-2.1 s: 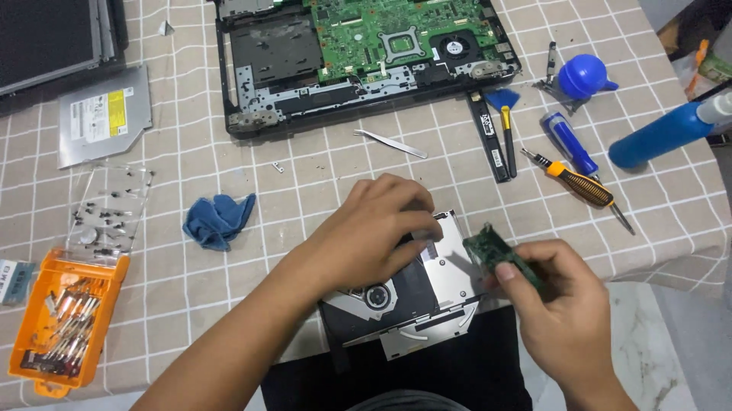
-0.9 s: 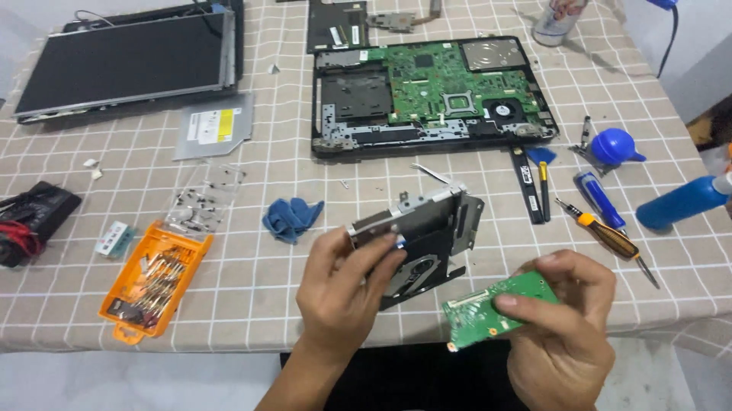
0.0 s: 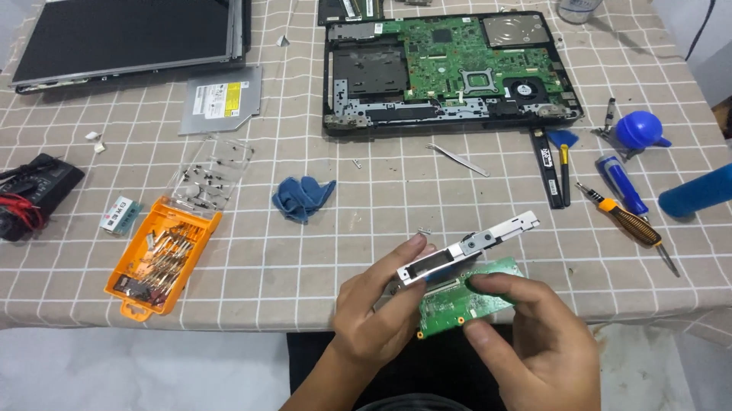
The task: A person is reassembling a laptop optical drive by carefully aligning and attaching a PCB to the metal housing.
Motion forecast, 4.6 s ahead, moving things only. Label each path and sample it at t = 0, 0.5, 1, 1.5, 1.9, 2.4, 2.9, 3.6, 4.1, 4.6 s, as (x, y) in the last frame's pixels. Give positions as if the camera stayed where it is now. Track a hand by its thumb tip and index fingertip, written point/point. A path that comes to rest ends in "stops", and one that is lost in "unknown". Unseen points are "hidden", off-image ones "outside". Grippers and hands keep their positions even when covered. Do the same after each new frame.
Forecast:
left hand: (425, 287)/(421, 280) (432, 283)/(427, 283) (431, 292)/(427, 288) (436, 295)/(432, 284) (421, 298)/(434, 287) (427, 288)/(432, 282) (446, 299)/(436, 283) (432, 290)/(437, 283) (445, 300)/(441, 282) (443, 299)/(438, 284)
right hand: (469, 321)/(477, 282) (473, 313)/(489, 274) (475, 315)/(495, 283) (474, 318)/(494, 283) (474, 314)/(489, 279) (473, 315)/(487, 285) (473, 319)/(489, 290) (474, 316)/(488, 286) (469, 318)/(488, 294) (465, 321)/(486, 299)

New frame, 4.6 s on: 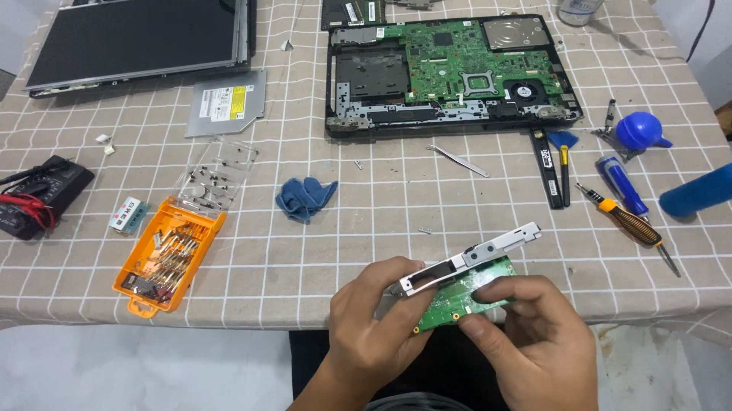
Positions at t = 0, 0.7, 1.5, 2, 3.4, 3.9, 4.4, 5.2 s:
small green circuit board: (463, 296) (469, 292) (473, 291) (469, 292) (488, 290) (487, 291) (489, 291) (495, 301)
left hand: (439, 296)/(434, 280) (437, 287)/(440, 275) (427, 284)/(441, 274) (442, 289)/(442, 274) (426, 297)/(439, 275) stops
right hand: (462, 318)/(483, 297) (475, 311)/(486, 281) (482, 308)/(489, 284) (475, 310)/(485, 288) (497, 308)/(506, 286) (495, 313)/(506, 288) (496, 309)/(509, 287) (505, 317)/(494, 310)

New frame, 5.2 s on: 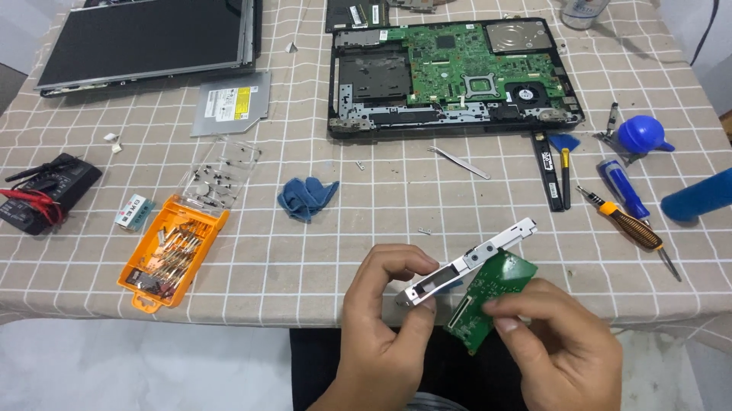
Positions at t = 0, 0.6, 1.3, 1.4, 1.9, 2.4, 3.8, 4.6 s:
optical drive with metal housing: (469, 261) (481, 276) (441, 235) (435, 232) (341, 203) (360, 216) (392, 223) (410, 235)
small green circuit board: (489, 299) (485, 300) (497, 277) (507, 268) (468, 330) (508, 285) (433, 267) (436, 258)
left hand: (424, 296)/(433, 272) (440, 308)/(445, 286) (401, 272)/(403, 251) (396, 264)/(396, 240) (311, 246)/(281, 226) (346, 261)/(294, 272) (368, 274)/(369, 281) (372, 285)/(342, 294)
right hand: (499, 315)/(489, 308) (478, 319)/(469, 295) (485, 294)/(515, 252) (493, 287)/(535, 239) (473, 339)/(444, 294) (501, 292)/(516, 249) (434, 282)/(457, 221) (438, 266)/(461, 209)

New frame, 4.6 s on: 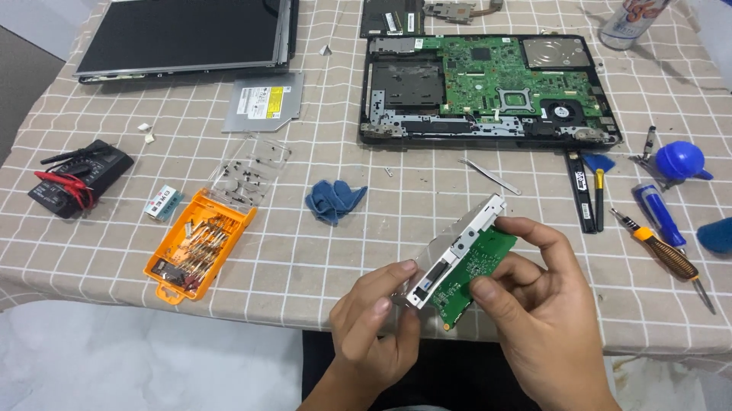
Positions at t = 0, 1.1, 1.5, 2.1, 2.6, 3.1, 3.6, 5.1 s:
optical drive with metal housing: (454, 251) (457, 253) (457, 254) (457, 253) (463, 257) (465, 258) (462, 255) (469, 262)
small green circuit board: (471, 275) (474, 279) (473, 281) (471, 283) (475, 286) stops
left hand: (408, 299)/(385, 307) (415, 303)/(396, 301) (415, 299)/(397, 302) (411, 304)/(397, 302) (431, 308)/(424, 284) (429, 310)/(426, 286) (424, 309)/(423, 285) (431, 304)/(428, 292)
right hand: (475, 284)/(500, 226) (478, 283)/(503, 229) (479, 284)/(501, 229) (475, 284)/(497, 232) (477, 289)/(502, 236) (482, 295)/(508, 240) (479, 290)/(504, 236) (475, 295)/(504, 243)

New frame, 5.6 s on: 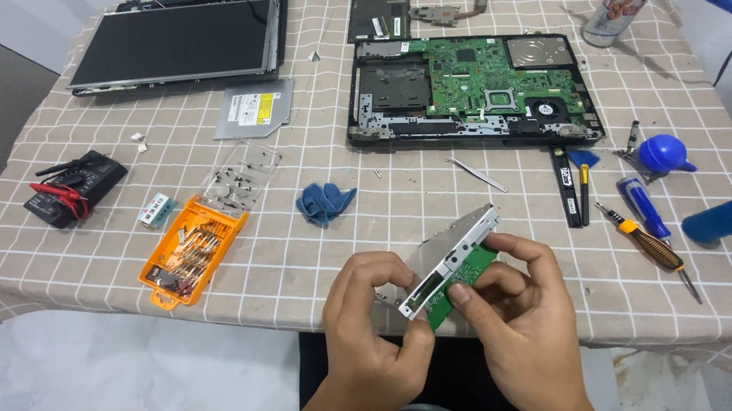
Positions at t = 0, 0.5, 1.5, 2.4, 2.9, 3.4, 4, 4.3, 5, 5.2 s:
left hand: (414, 310)/(409, 286) (409, 313)/(405, 283) (412, 286)/(410, 279) (411, 289)/(410, 281) (410, 290)/(412, 283) (413, 288)/(412, 283) (414, 287)/(412, 283) (415, 288)/(413, 284) (414, 292)/(409, 287) (414, 295)/(410, 287)
right hand: (455, 289)/(483, 243) (453, 290)/(486, 246) (452, 303)/(492, 258) (458, 300)/(496, 250) (453, 303)/(495, 255) (451, 308)/(494, 256) (457, 299)/(496, 252) (456, 301)/(494, 254) stops

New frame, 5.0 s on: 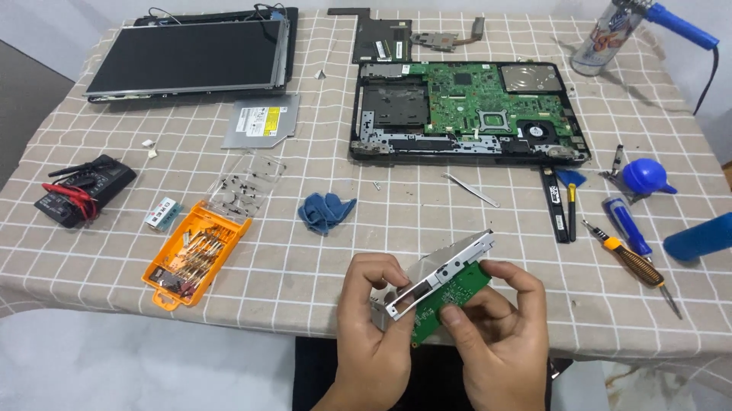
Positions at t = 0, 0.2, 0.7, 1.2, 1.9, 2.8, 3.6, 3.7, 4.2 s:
optical drive with metal housing: (440, 271) (440, 271) (441, 297) (413, 265) (413, 268) (399, 277) (398, 296) (392, 297) (405, 318)
small green circuit board: (450, 301) (450, 299) (453, 299) (446, 298) (412, 321) (408, 320) (395, 326) (389, 328) (382, 346)
left hand: (408, 293)/(403, 289) (407, 296)/(403, 288) (397, 333)/(389, 296) (366, 281)/(340, 261) (370, 292)/(367, 280) (361, 370)/(356, 297) (378, 343)/(404, 331) (374, 347)/(395, 352) (378, 360)/(398, 360)
right hand: (446, 309)/(485, 267) (448, 304)/(485, 266) (444, 308)/(490, 277) (451, 322)/(471, 299) (438, 330)/(442, 328) (430, 317)/(418, 335) (418, 325)/(412, 339) (399, 348)/(408, 339) (406, 355)/(402, 322)

